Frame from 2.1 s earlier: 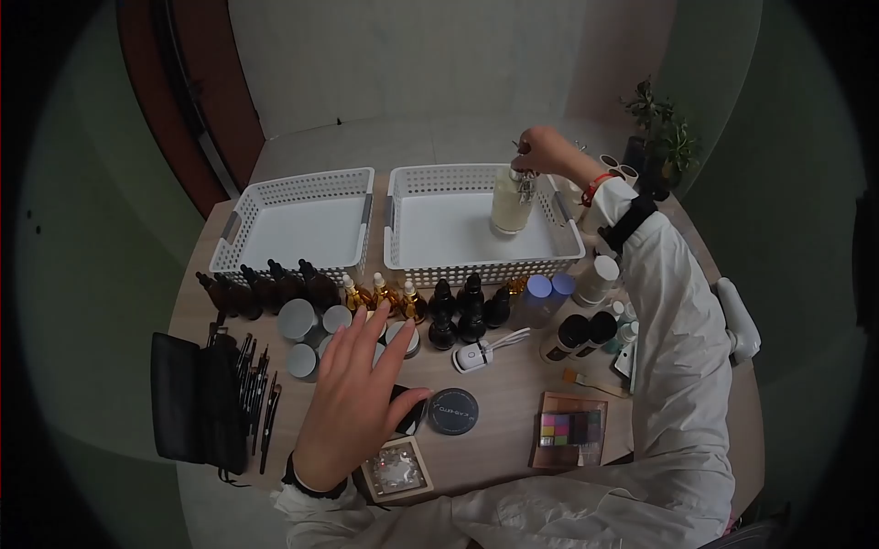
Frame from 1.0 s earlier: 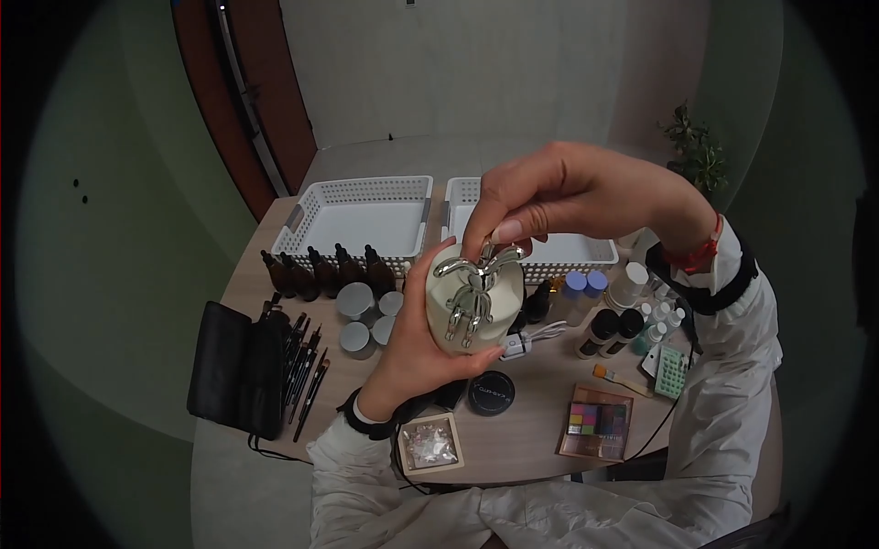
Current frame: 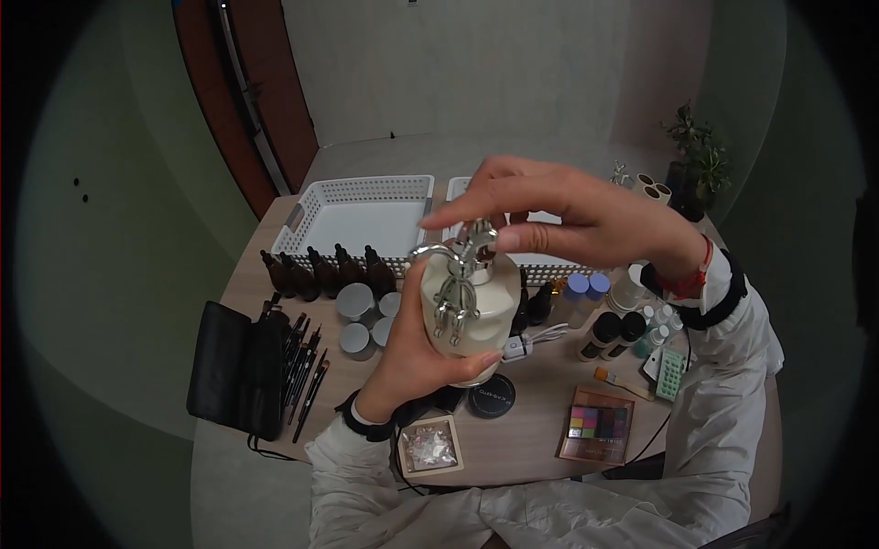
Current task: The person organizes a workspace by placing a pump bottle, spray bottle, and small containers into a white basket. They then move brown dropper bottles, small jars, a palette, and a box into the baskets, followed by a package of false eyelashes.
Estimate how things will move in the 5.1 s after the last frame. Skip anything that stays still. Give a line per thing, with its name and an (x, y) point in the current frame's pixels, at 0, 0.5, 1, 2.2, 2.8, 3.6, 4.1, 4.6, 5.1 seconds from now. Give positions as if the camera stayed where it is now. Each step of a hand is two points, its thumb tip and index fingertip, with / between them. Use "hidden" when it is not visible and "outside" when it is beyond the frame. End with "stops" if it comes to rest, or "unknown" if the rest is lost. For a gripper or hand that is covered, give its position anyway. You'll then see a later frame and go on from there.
left hand: (497, 364)/(447, 255) (489, 362)/(457, 267) (495, 360)/(454, 264) (498, 365)/(449, 260) (501, 368)/(453, 259) (506, 363)/(451, 253) (502, 376)/(459, 263) (502, 344)/(438, 248) (501, 335)/(428, 245)
right hand: (501, 280)/(435, 223) (439, 333)/(448, 185) (445, 333)/(449, 193) (459, 318)/(449, 194) (469, 241)/(451, 218) (484, 235)/(458, 228) (497, 236)/(473, 221) (481, 242)/(459, 222) (482, 244)/(458, 225)

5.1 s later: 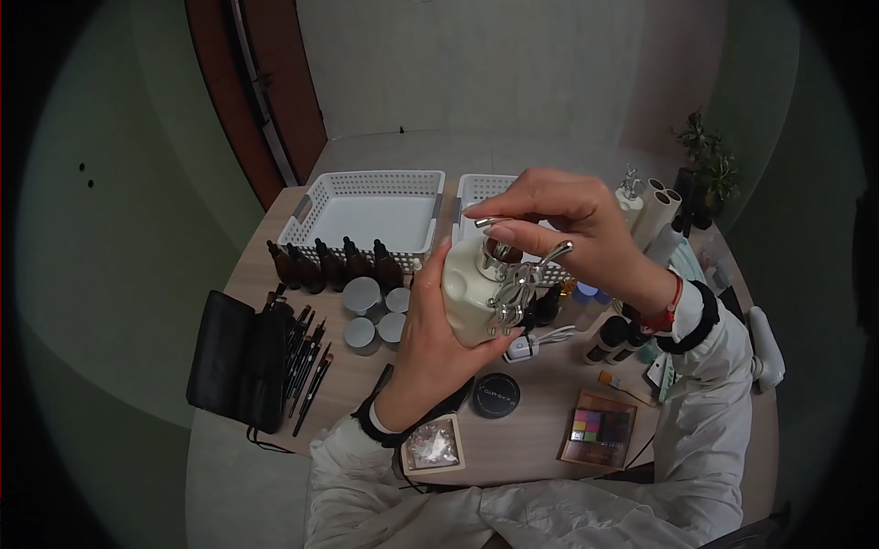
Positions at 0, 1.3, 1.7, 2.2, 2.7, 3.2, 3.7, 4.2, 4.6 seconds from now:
cream pump bottle with silver rabbit: (485, 291) (481, 293) (477, 298) (491, 318) (493, 318) (492, 310) (480, 305) (478, 308) (488, 324)
left hand: (511, 334)/(442, 240) (522, 343)/(449, 243) (514, 345)/(441, 243) (516, 368)/(468, 255) unknown
right hand: (500, 241)/(477, 220) (482, 335)/(473, 189) (500, 334)/(465, 195) (509, 227)/(478, 226) (513, 222)/(481, 231) (525, 241)/(497, 260) (481, 362)/(463, 230) (483, 351)/(463, 236) (533, 288)/(464, 226)

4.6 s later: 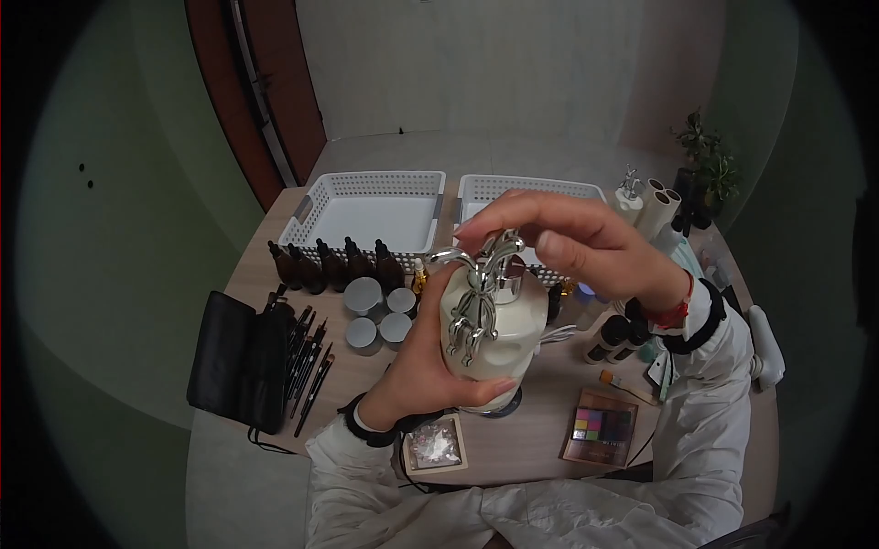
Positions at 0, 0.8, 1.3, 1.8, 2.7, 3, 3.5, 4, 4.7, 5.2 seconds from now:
cream pump bottle with silver rabbit: (493, 321) (492, 305) (506, 318) (499, 310) (519, 301) (542, 236) (531, 198) (519, 235) stops
left hand: (511, 390)/(466, 260) (521, 352)/(457, 240) (521, 355)/(485, 265) (515, 354)/(472, 260) (514, 349)/(472, 251) (442, 296)/(446, 237) (469, 322)/(455, 253) (461, 323)/(448, 256) (463, 327)/(452, 262) (464, 327)/(453, 261)
right hand: (540, 283)/(471, 223) (506, 243)/(473, 217) (504, 201)/(479, 183) (519, 201)/(479, 181) (535, 320)/(491, 193) (556, 199)/(525, 158) (521, 191)/(524, 148) (516, 242)/(510, 203) (522, 203)/(520, 197) (525, 206)/(519, 199)

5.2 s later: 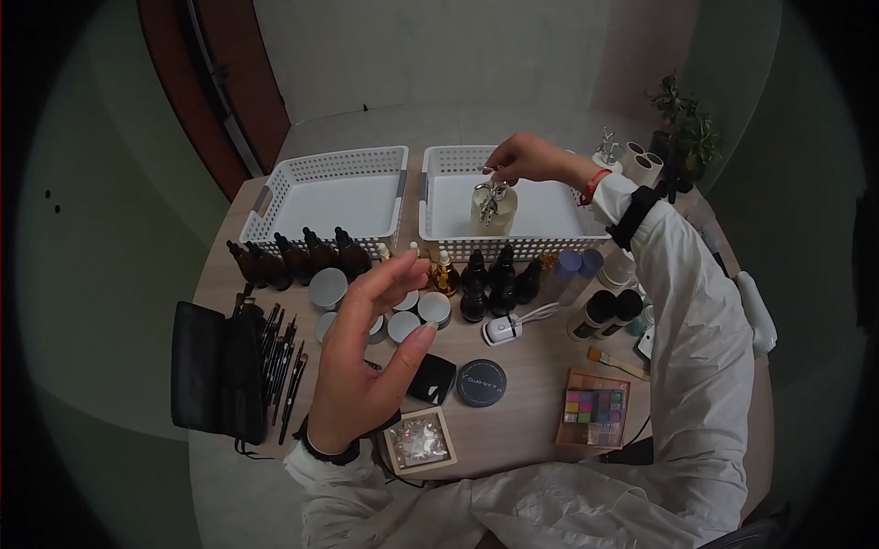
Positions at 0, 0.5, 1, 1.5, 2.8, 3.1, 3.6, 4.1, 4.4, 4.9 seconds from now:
cream pump bottle with silver rabbit: (493, 211) (494, 212) (496, 211) (556, 201) (570, 154) (578, 168) stops
cream pump bottle with silver rabbit: (606, 163) (606, 163) (606, 163) (606, 163) (606, 163) (606, 163) (638, 154) (752, 102) (564, 154) (480, 294)
left hand: (429, 332)/(409, 256) (430, 334)/(409, 257) (424, 335)/(403, 256) (427, 334)/(405, 258) (430, 311)/(411, 243) (427, 315)/(414, 243) (436, 311)/(417, 245) (442, 331)/(424, 259) (477, 342)/(414, 236) (488, 376)/(437, 253)
right hand: (495, 177)/(488, 170) (492, 182)/(485, 155) (505, 202)/(498, 187) (571, 185)/(566, 173) (575, 150)/(566, 135) (605, 126)/(599, 109) (615, 147)/(616, 142) (647, 96)/(647, 90) (604, 87)/(605, 83) (558, 137)/(501, 162)

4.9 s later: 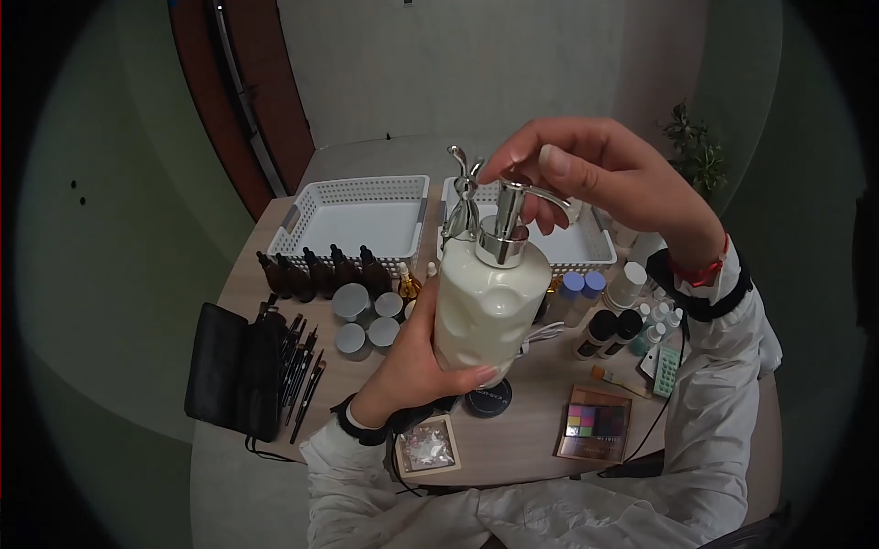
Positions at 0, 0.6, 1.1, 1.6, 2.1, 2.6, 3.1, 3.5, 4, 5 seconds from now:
cream pump bottle with silver rabbit: (571, 209) (571, 209) (571, 209) (571, 209) (571, 209) (571, 209) (571, 209) (564, 188) (547, 192) (487, 214)
cream pump bottle with silver rabbit: (488, 305) (486, 324) (486, 315) (461, 280) (470, 283) (482, 296) (433, 312) (430, 306) (436, 304) (374, 278)
left hand: (491, 372)/(451, 265) (452, 380)/(476, 302) (470, 369)/(471, 287) (486, 328)/(415, 255) (488, 329)/(428, 263) (500, 355)/(451, 264) (448, 367)/(422, 284) (448, 360)/(413, 279) (456, 358)/(422, 274) (321, 323)/(420, 239)
right hand: (532, 167)/(497, 187) (508, 198)/(474, 175) (501, 192)/(472, 175) (516, 226)/(479, 182) (518, 227)/(492, 203) (548, 144)/(510, 142) (583, 160)/(576, 142) (568, 161)/(567, 156) (557, 163)/(557, 164) (617, 209)/(598, 194)

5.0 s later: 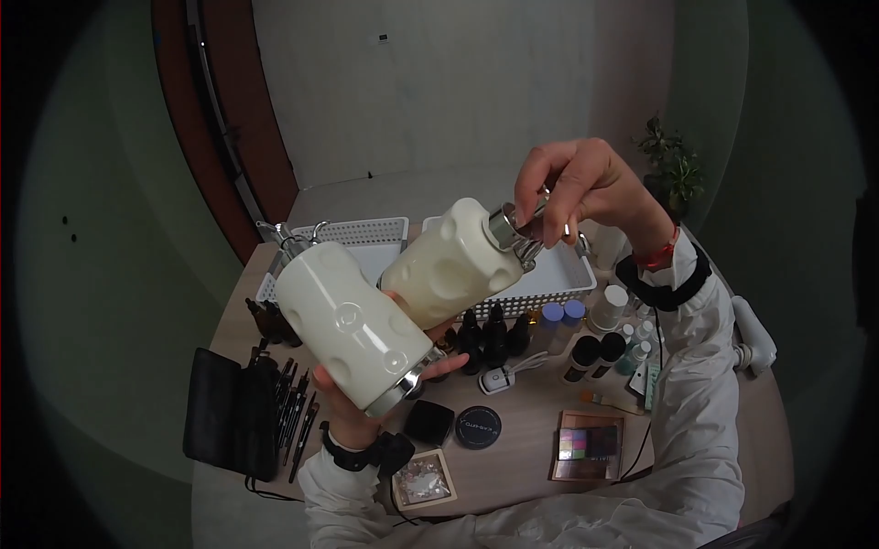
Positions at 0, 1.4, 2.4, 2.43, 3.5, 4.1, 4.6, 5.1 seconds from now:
cream pump bottle with silver rabbit: (452, 264) (453, 247) (520, 203) (525, 202) (548, 239) (544, 234) stops
cream pump bottle with silver rabbit: (354, 327) (400, 328) (411, 351) (409, 352) (377, 385) (378, 381) stops
left hand: (306, 372)/(395, 288) (384, 373)/(408, 313) (401, 388)/(413, 301) (400, 394)/(411, 301) (332, 341)/(406, 324) (366, 345)/(407, 327) (355, 354)/(410, 323) (358, 366)/(400, 326)
right hand: (572, 250)/(552, 238) (491, 160)/(465, 137) (503, 134)/(517, 115) (508, 134)/(524, 117) (543, 212)/(545, 192) (539, 204)/(545, 195) (555, 201)/(543, 192) (548, 186)/(545, 185)

